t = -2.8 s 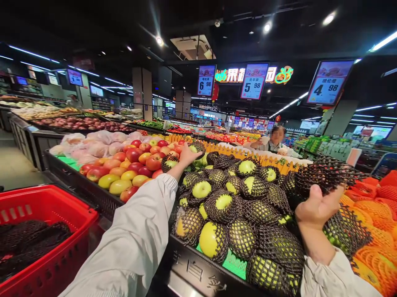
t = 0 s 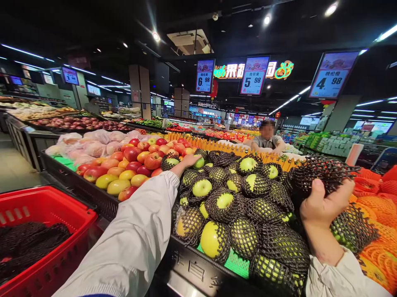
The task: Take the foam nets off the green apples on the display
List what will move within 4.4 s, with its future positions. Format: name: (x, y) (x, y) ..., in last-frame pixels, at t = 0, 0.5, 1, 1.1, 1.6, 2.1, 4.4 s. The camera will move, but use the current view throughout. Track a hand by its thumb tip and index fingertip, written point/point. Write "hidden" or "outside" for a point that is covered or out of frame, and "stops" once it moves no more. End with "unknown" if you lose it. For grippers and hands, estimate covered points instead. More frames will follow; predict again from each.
bunch of black foam nets: (321, 175) (321, 175) (320, 175) (320, 174) (295, 169) (274, 187) (286, 248)
green apple: (198, 163) (198, 156) (198, 148) (198, 147) (240, 152) (253, 175) (272, 245)
right hand: (313, 181)/(325, 177) (313, 181)/(324, 177) (313, 180)/(322, 174) (308, 180)/(318, 170) (291, 181)/(288, 182) (262, 193)/(269, 185) (334, 285)/(296, 229)

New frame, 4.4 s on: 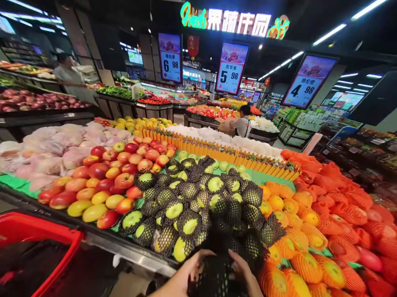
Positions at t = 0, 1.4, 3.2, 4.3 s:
green apple: (208, 276) (183, 219) (173, 171) hidden
left hand: outside/(218, 259) (177, 239)/(190, 206) (176, 178)/(173, 169) (170, 216)/(176, 193)
right hand: outside/(229, 253) (185, 227)/(196, 208) (193, 228)/(198, 218) (177, 213)/(183, 205)

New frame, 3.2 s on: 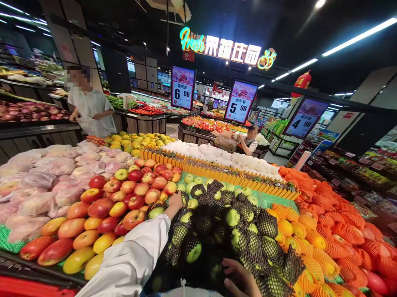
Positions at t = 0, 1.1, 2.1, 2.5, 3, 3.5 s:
green apple: hidden (204, 246) (212, 263) (211, 263) (182, 192) hidden
left hand: (185, 206)/(180, 196) (193, 263)/(197, 234) (207, 284)/(210, 250) (212, 292)/(214, 240) (185, 201)/(179, 185) (192, 196)/(189, 189)
right hand: (225, 279)/(223, 261) (208, 264)/(212, 254) (218, 268)/(215, 243) (223, 268)/(217, 242) (233, 270)/(225, 241) (237, 269)/(230, 246)

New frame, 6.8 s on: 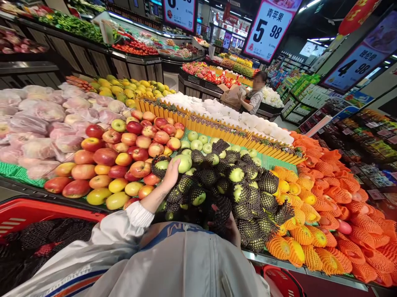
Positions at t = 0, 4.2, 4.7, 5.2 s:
green apple: (184, 163) (219, 218) (217, 216) (212, 217)
left hand: (180, 158)/(182, 159) (211, 234)/(221, 210) (212, 232)/(210, 220) (213, 211)/(219, 205)

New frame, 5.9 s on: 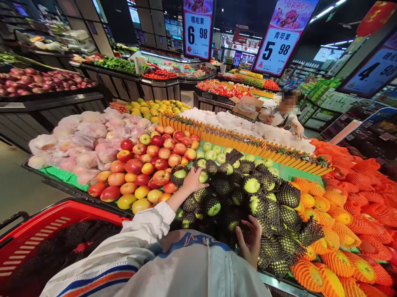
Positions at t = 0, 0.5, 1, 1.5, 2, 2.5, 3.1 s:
black foam net: (234, 156) (234, 156) (234, 156) (234, 156) (234, 156) (236, 154) (231, 215)
left hand: (209, 183)/(202, 167) (186, 171)/(189, 166) (185, 181)/(186, 164) (205, 161)/(204, 146) (218, 170)/(219, 159) (236, 156)/(234, 158) (229, 210)/(231, 212)
right hand: (238, 228)/(248, 218) (237, 227)/(246, 217) (236, 227)/(244, 217) (238, 227)/(247, 217) (243, 227)/(252, 219) (247, 225)/(254, 218) (234, 221)/(235, 218)

